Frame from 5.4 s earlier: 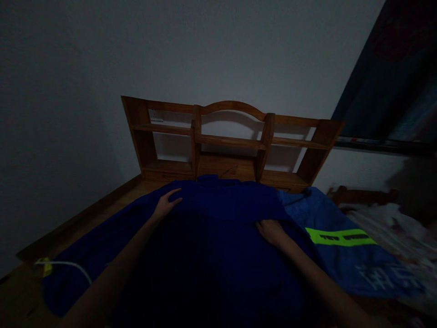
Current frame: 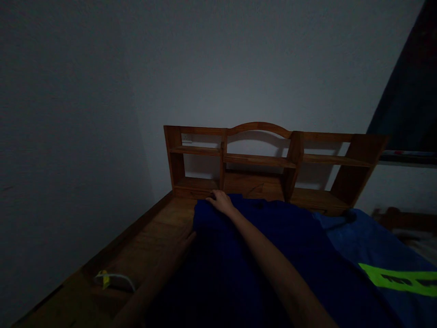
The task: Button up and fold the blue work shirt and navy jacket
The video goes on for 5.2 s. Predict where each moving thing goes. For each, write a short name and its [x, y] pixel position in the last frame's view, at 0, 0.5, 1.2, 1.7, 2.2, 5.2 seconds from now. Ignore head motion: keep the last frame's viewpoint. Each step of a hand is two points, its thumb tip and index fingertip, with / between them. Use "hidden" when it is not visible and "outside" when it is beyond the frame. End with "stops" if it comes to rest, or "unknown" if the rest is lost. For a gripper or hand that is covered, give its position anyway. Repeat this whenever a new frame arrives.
navy blue jacket: [256, 262] [252, 249] [257, 251] [258, 255] [252, 272] [296, 309]
left hand: [190, 248]/[207, 236] [193, 243]/[196, 238] [186, 246]/[196, 241] [191, 241]/[195, 243] [191, 245]/[195, 246] [151, 250]/[171, 232]
right hand: [208, 198]/[211, 193] [201, 194]/[200, 194] unknown

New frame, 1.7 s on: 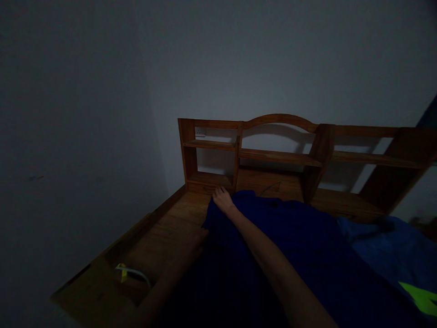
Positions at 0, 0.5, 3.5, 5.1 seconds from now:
navy blue jacket: [277, 261] [270, 279] outside [273, 276]
left hand: [206, 240]/[209, 242] [205, 244]/[210, 246] [170, 260]/[191, 240] [160, 298]/[155, 281]
right hand: [212, 200]/[210, 198] [267, 226]/[262, 215] outside outside/[436, 300]

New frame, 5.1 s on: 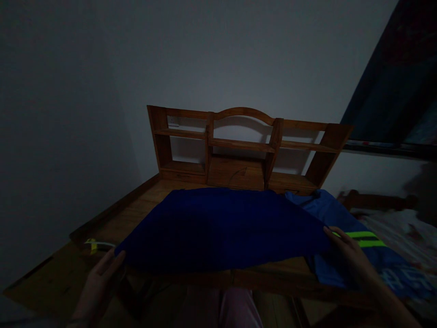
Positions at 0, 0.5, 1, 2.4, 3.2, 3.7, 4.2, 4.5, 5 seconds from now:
navy blue jacket: [224, 229] [222, 233] [223, 234] [227, 247] [218, 268] [217, 269] [246, 255] [221, 250] [222, 249]
left hand: [130, 254]/[126, 246] [127, 271]/[125, 271] [179, 240]/[177, 229] [225, 198]/[222, 195] [207, 220]/[207, 222] [210, 207]/[209, 210] [167, 122]/[167, 131] [197, 146]/[188, 142] [211, 252]/[221, 252]
right hand: [327, 233]/[323, 229] [326, 241]/[323, 240] [268, 274]/[265, 242] [270, 285]/[246, 258] [279, 300]/[252, 287] [281, 306]/[262, 282] [384, 260]/[356, 219] [290, 204]/[282, 198] [285, 256]/[277, 262]

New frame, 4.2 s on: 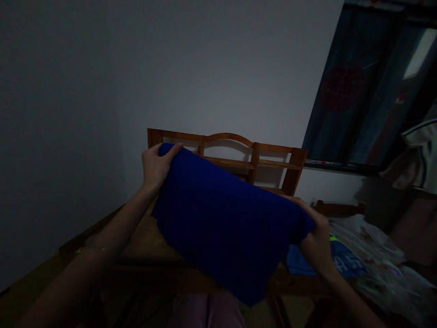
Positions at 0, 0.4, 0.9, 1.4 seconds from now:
navy blue jacket: [227, 220] [211, 239] [212, 240] [206, 244]
left hand: [179, 149]/[175, 153] [193, 163]/[186, 160] [203, 241]/[211, 244] [228, 279]/[245, 290]
right hand: [290, 217]/[280, 200] [259, 204]/[255, 201] [259, 246]/[255, 255] [243, 251]/[241, 250]

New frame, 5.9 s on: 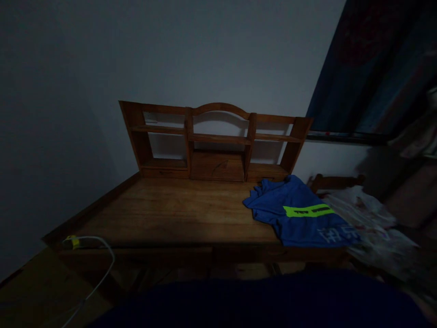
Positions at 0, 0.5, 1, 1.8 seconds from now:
navy blue jacket: hidden [307, 165] [308, 210] [305, 208]

